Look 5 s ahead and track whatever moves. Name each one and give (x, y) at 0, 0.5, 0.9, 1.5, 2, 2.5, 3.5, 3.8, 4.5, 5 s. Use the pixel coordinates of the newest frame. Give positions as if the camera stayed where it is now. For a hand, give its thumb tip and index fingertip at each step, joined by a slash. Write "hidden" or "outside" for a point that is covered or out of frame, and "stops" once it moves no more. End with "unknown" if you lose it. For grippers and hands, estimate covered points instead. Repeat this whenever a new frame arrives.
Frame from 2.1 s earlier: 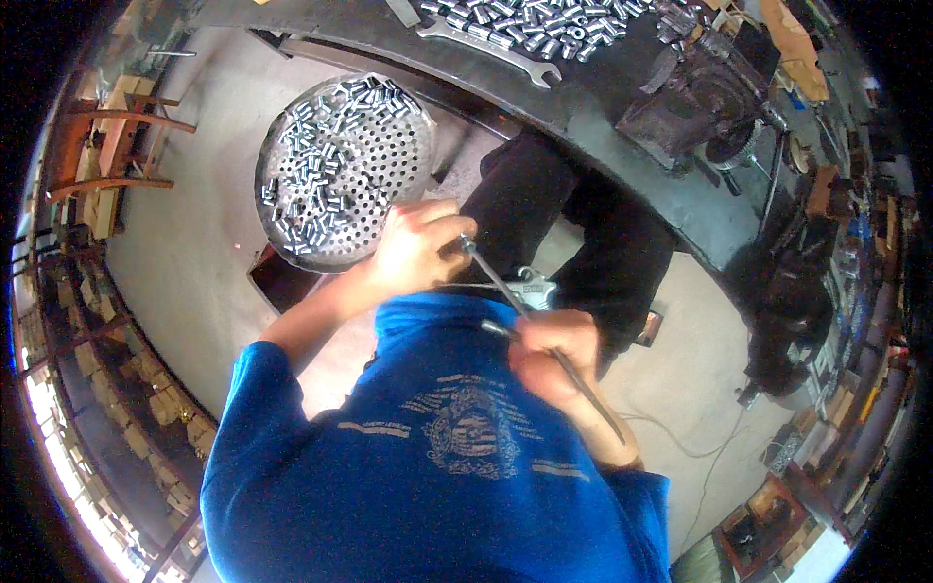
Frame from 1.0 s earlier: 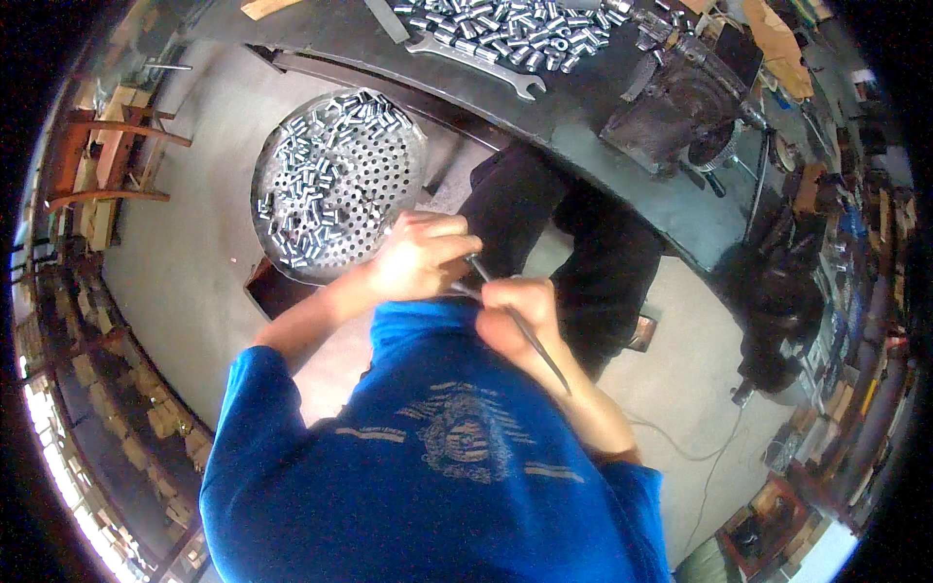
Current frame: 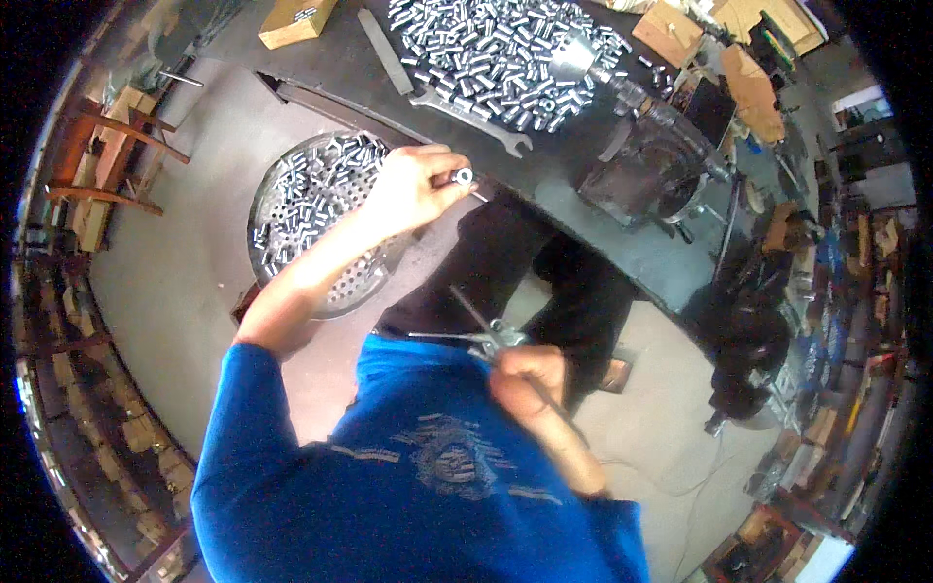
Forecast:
long thin metal file: (516, 364) (523, 372) (520, 367) (520, 370) (525, 363) (530, 351) (520, 335) (547, 342) (515, 359) (517, 357)
short metal plug gauge: hidden hidden hidden hidden hidden (488, 332) (475, 334) (472, 336) (465, 343) (475, 350)
small steel sleeve: (461, 176) (499, 38) hidden hidden hidden hidden hidden hidden hidden hidden
small steel sleeve: hidden hidden hidden (367, 188) (441, 288) (454, 313) (462, 305) (457, 292) (451, 298) (429, 259)
left hand: (469, 187)/(466, 170) (513, 54)/(515, 38) (358, 193)/(367, 181) (370, 193)/(366, 187) (426, 281)/(442, 279) (442, 284)/(449, 319) (465, 312)/(472, 306) (457, 305)/(459, 295) (435, 308)/(451, 293) (428, 264)/(429, 251)
right hand: (493, 376)/(514, 389) (500, 384)/(525, 389) (497, 375)/(515, 385) (494, 377)/(506, 385) (499, 374)/(519, 383) (497, 367)/(529, 364) (488, 338)/(504, 354) (522, 351)/(544, 370) (484, 364)/(503, 371) (489, 380)/(524, 384)

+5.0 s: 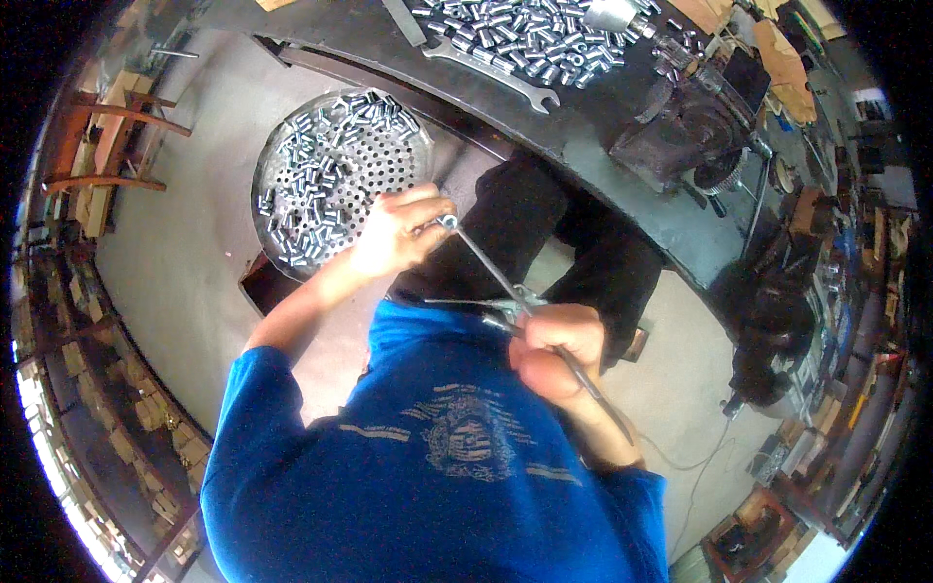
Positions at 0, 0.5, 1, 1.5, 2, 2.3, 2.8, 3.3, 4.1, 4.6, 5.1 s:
long thin metal file: (545, 332) (529, 298) (561, 298) (591, 305) (569, 294) (563, 280) (557, 272) (561, 283) (557, 284) (549, 297) (550, 301)
short metal plug gauge: (500, 324) (477, 272) (511, 276) (516, 272) (522, 268) (525, 266) (525, 267) (525, 268) (523, 275) (518, 275) hidden
small steel sleeve: (448, 222) (484, 258) (484, 228) hidden hidden hidden hidden hidden hidden hidden hidden
left hand: (447, 227)/(448, 213) (473, 261)/(491, 242) (467, 236)/(484, 218) (538, 25)/(535, 3) (533, 270)/(538, 282) (502, 251)/(514, 251) (525, 265)/(524, 274) (498, 257)/(508, 254) (491, 259)/(492, 260) (489, 255)/(503, 235) (515, 279)/(518, 284)
right hand: (515, 357)/(551, 362) (485, 292)/(509, 299) (525, 301)/(539, 314) (559, 308)/(577, 332) (538, 293)/(547, 313) (543, 288)/(555, 308) (536, 290)/(540, 305) (528, 287)/(554, 306) (538, 297)/(554, 316) (511, 316)/(546, 310) (509, 299)/(526, 311)

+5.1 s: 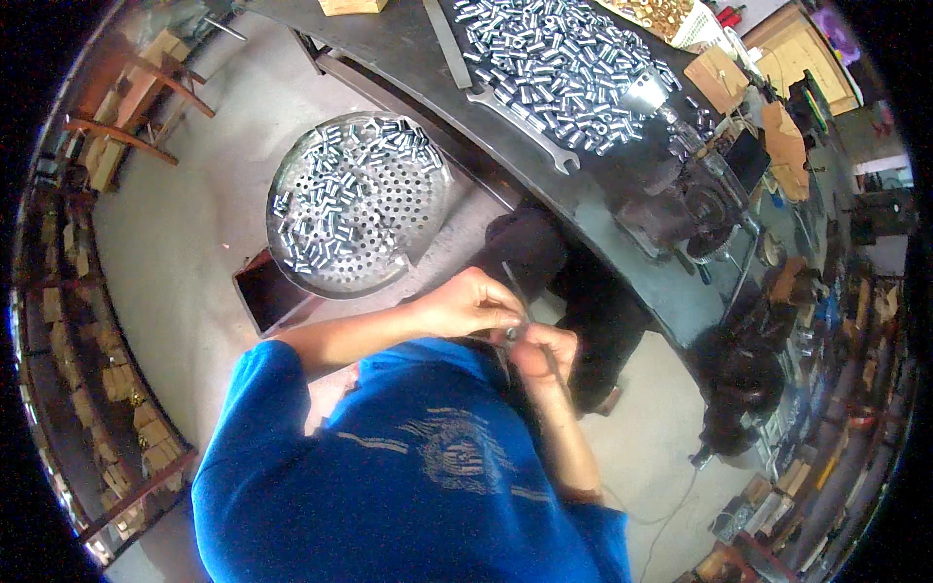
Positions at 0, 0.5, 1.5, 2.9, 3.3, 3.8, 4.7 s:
long thin metal file: (544, 344) (550, 339) (542, 349) (535, 376) (530, 350) (565, 367) (543, 341)
short metal plug gauge: hidden hidden (510, 326) (502, 364) (489, 314) hidden hidden
small steel sleeve: hidden hidden (475, 294) (473, 269) (495, 299) (578, 86) hidden
left hand: (516, 320)/(517, 325) (414, 188)/(424, 181) (472, 275)/(484, 295) (466, 278)/(478, 263) (487, 308)/(501, 290) (583, 102)/(587, 82) (524, 328)/(523, 330)
right hand: (507, 338)/(520, 350) (528, 344)/(539, 361) (509, 356)/(536, 363) (515, 386)/(540, 398) (495, 342)/(516, 349) (539, 376)/(557, 391) (499, 366)/(529, 366)

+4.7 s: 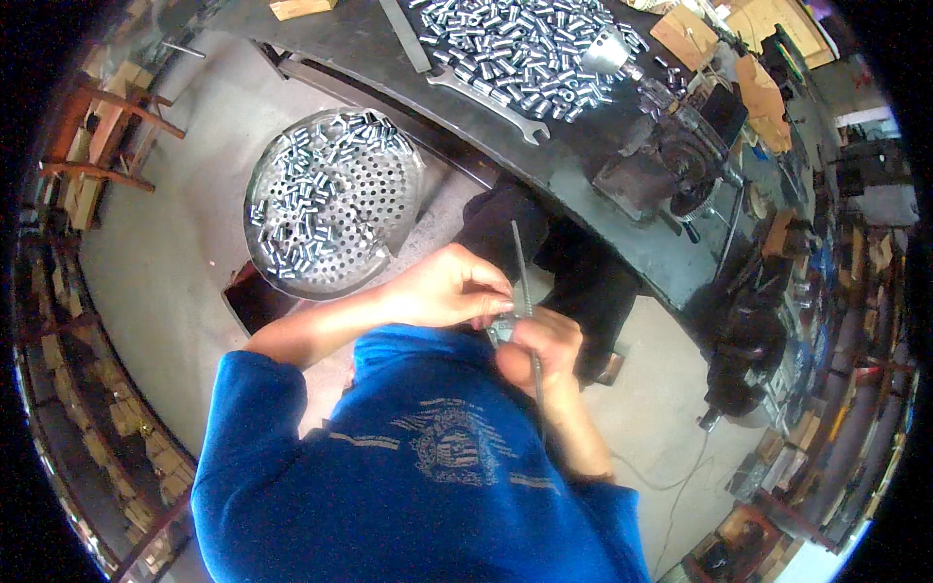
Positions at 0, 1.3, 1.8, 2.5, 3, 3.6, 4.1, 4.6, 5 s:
long thin metal file: (529, 318) (539, 323) (529, 334) (520, 328) (535, 326) (544, 360) (527, 319) (560, 338) (551, 334)
short metal plug gauge: hidden hidden hidden (485, 313) (507, 310) (508, 352) (486, 298) hidden hidden
small steel sleeve: hidden hidden (398, 174) (474, 304) (497, 303) (462, 254) (488, 274) (547, 15) hidden
left hand: (508, 306)/(508, 309) (391, 160)/(391, 144) (402, 184)/(402, 171) (471, 314)/(484, 295) (499, 311)/(504, 304) (458, 259)/(466, 246) (477, 283)/(491, 265) (563, 23)/(558, 17) (376, 171)/(381, 160)
right hand: (487, 348)/(519, 345) (504, 334)/(537, 345) (494, 341)/(530, 351) (487, 345)/(524, 346) (503, 334)/(521, 345) (516, 371)/(545, 385) (497, 323)/(522, 329) (542, 348)/(560, 363) (530, 342)/(554, 355)

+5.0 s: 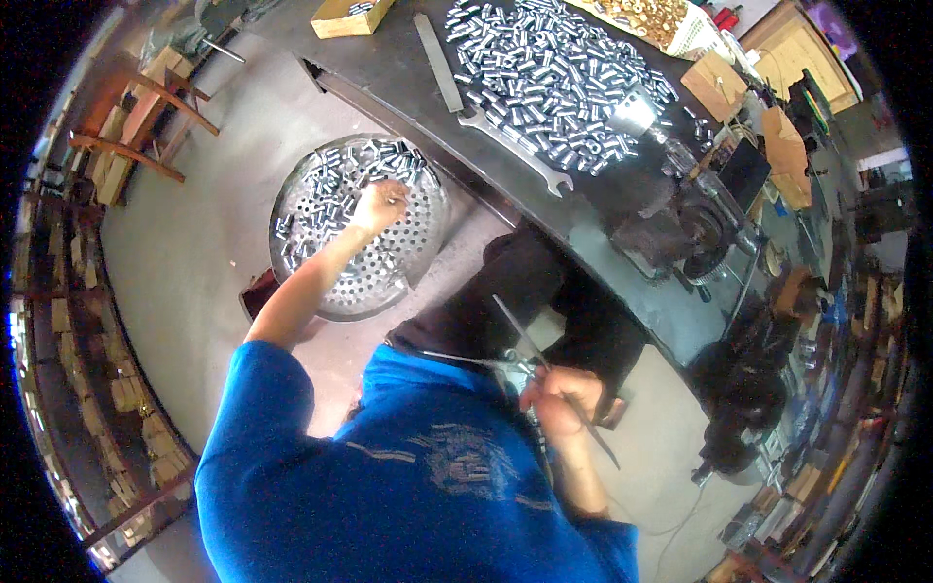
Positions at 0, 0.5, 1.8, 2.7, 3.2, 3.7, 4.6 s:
long thin metal file: (557, 383) (567, 386) (538, 393) (529, 382) (534, 431) (517, 385) (563, 401)
short metal plug gauge: hidden hidden (506, 368) (499, 358) (498, 420) (477, 355) hidden
small steel sleeve: hidden hidden (473, 341) (486, 344) (469, 321) (481, 328) (574, 124)
left hand: (406, 201)/(412, 190) (438, 184)/(429, 173) (469, 316)/(477, 342) (495, 362)/(499, 351) (462, 327)/(474, 313) (471, 337)/(486, 321) (570, 137)/(574, 120)
right hand: (536, 388)/(557, 404) (543, 385)/(559, 403) (504, 398)/(534, 404) (492, 389)/(520, 392) (504, 448)/(533, 453) (478, 384)/(511, 385) (537, 399)/(556, 421)

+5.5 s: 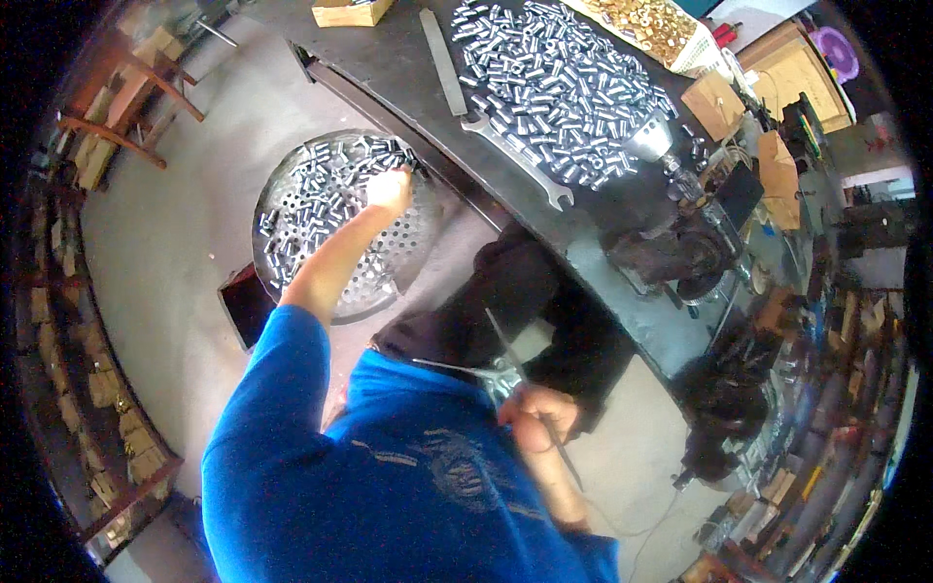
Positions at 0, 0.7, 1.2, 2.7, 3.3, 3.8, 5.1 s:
long thin metal file: (538, 401) (534, 400) (535, 392) (539, 423) (536, 388) (544, 416) (523, 408)
short metal plug gauge: hidden hidden (503, 367) (506, 413) (502, 371) hidden hidden
small steel sleeve: hidden (432, 274) (475, 347) (470, 303) (473, 290) (597, 96) hidden
left hand: (406, 188)/(401, 178) (422, 257)/(432, 265) (475, 325)/(474, 342) (465, 310)/(476, 297) (467, 297)/(479, 286) (601, 119)/(605, 94) (376, 221)/(378, 209)
right hand: (515, 416)/(523, 423) (500, 407)/(522, 421) (505, 407)/(530, 404) (513, 437)/(532, 448) (510, 396)/(529, 406) (517, 423)/(537, 433) (496, 413)/(512, 428)

